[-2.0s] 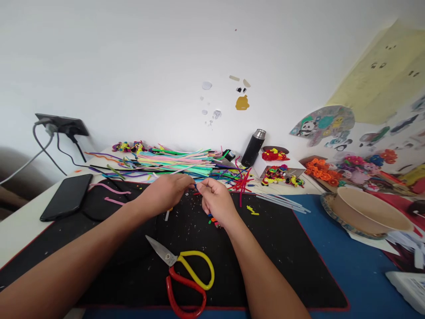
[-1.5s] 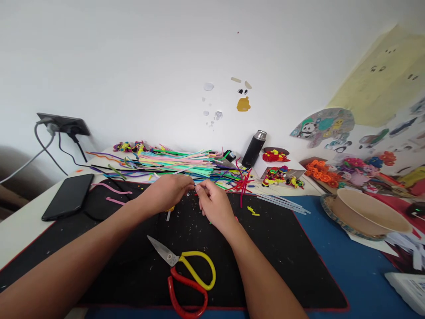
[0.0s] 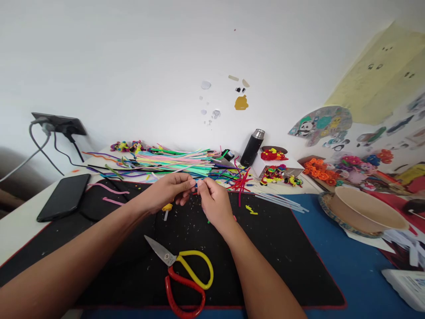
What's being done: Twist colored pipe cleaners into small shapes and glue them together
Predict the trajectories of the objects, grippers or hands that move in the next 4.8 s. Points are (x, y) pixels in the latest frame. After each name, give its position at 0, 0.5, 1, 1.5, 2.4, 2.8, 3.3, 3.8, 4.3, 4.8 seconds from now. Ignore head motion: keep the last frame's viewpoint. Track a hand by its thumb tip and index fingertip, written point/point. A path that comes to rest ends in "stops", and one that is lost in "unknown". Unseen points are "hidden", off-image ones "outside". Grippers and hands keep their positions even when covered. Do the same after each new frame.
small folded blue pipe cleaner: (197, 185) (196, 185) (195, 184) (194, 183) (193, 184) (192, 184) (192, 185) (188, 186) (188, 184) (190, 183)
left hand: (199, 181)/(188, 193) (200, 184)/(189, 194) (196, 183)/(190, 190) (193, 182)/(191, 188) stops
right hand: (199, 181)/(201, 195) (199, 183)/(200, 195) (197, 183)/(196, 194) (196, 183)/(195, 192) (194, 185)/(192, 192) (193, 186)/(192, 192) (193, 187)/(192, 193) (191, 189)/(189, 194) (191, 188)/(190, 193) (195, 186)/(193, 191)

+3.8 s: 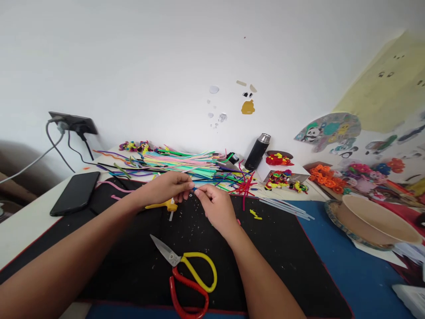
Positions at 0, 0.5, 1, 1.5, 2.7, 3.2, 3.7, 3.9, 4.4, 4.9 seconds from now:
small folded blue pipe cleaner: (195, 188) (195, 186) (197, 185) (198, 186) (206, 213) (207, 215) (202, 217) stops
left hand: (198, 187)/(188, 196) (197, 188)/(187, 195) (196, 185)/(186, 193) (198, 186)/(189, 195) (199, 215)/(199, 217) (202, 218)/(202, 216) (197, 205)/(197, 207) (183, 176)/(181, 179) (186, 184)/(187, 183) (182, 173)/(181, 177)
right hand: (197, 191)/(195, 196) (197, 191)/(195, 195) (200, 189)/(198, 193) (201, 190)/(199, 196) (216, 176)/(211, 181) (215, 177)/(210, 182) (213, 178)/(209, 183) (214, 178)/(210, 183) (210, 179)/(206, 186) (208, 181)/(205, 188)

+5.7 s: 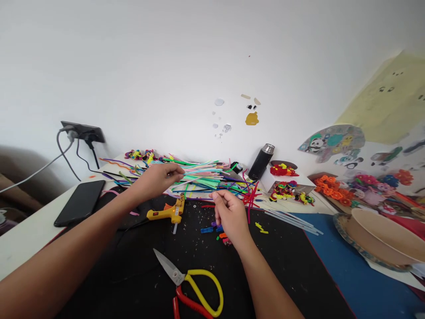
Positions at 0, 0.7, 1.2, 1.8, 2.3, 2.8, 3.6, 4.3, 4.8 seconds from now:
long light blue pipe cleaner: (186, 174) (212, 196) (210, 192) (214, 189) (214, 188) (217, 191) (199, 214) (193, 214) (192, 217)
left hand: (183, 176)/(182, 177) (215, 202)/(211, 204) (211, 199)/(215, 193) (210, 184)/(211, 188) (205, 178)/(204, 182) (206, 184)/(205, 190) (198, 178)/(197, 182) (201, 193)/(208, 193) (205, 199)/(205, 200)
right hand: (214, 192)/(210, 199) (216, 190)/(215, 198) (225, 186)/(230, 201) (220, 189)/(219, 193) (225, 186)/(221, 193) (229, 186)/(226, 197) (202, 208)/(202, 220) (188, 224)/(191, 237) (184, 227)/(184, 242)

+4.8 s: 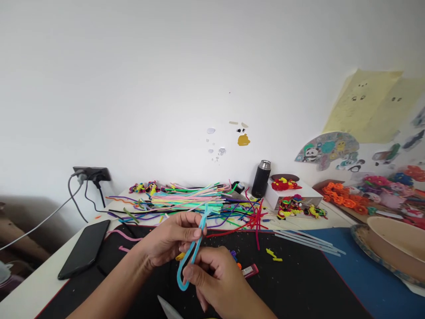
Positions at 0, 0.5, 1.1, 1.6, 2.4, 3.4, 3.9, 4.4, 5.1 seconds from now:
long light blue pipe cleaner: (192, 253) (198, 221) (197, 216) (204, 217) (206, 219) (198, 219) (199, 221) (212, 255) (219, 251)
left hand: (203, 233)/(204, 233) (199, 205)/(194, 207) (199, 205)/(192, 209) (205, 208)/(196, 213) (203, 209)/(194, 212) (193, 202)/(191, 204) (193, 205)/(192, 208) (211, 227)/(212, 221) (212, 224)/(209, 224)
right hand: (184, 267)/(187, 283) (207, 234)/(204, 249) (210, 231)/(209, 243) (208, 231)/(210, 225) (206, 232)/(212, 232) (207, 234)/(204, 246) (203, 235)/(206, 245) (207, 232)/(208, 242) (213, 226)/(213, 235)

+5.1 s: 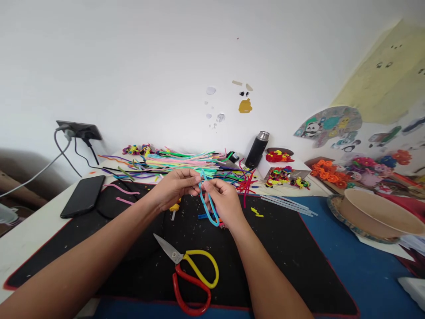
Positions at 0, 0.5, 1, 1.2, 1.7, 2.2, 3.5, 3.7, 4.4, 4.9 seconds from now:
long light blue pipe cleaner: (209, 202) (208, 202) (194, 181) (194, 181) (191, 178) (190, 180) (194, 176) (190, 178) stops
left hand: (204, 179)/(200, 181) (205, 180)/(203, 182) (193, 164)/(189, 170) (191, 162)/(187, 167) (185, 158)/(183, 163) (184, 158)/(181, 163) (181, 160)/(176, 163) (180, 158)/(176, 161) stops
right hand: (204, 181)/(204, 190) (202, 183)/(203, 193) (199, 185)/(198, 195) (202, 183)/(198, 197) (197, 188)/(194, 194) (195, 192)/(199, 196) (201, 182)/(199, 195) (196, 187)/(193, 199) (204, 179)/(191, 192) (201, 181)/(192, 196)

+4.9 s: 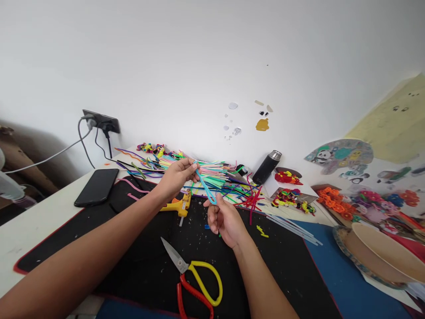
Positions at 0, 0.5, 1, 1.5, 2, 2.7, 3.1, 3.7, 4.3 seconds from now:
right hand: (218, 193)/(206, 206) (214, 195)/(204, 207) (213, 197)/(205, 210) (212, 196)/(202, 210) (210, 198)/(203, 212) (207, 200)/(202, 213) (202, 202)/(199, 214) (202, 203)/(201, 216) (198, 207)/(201, 219)

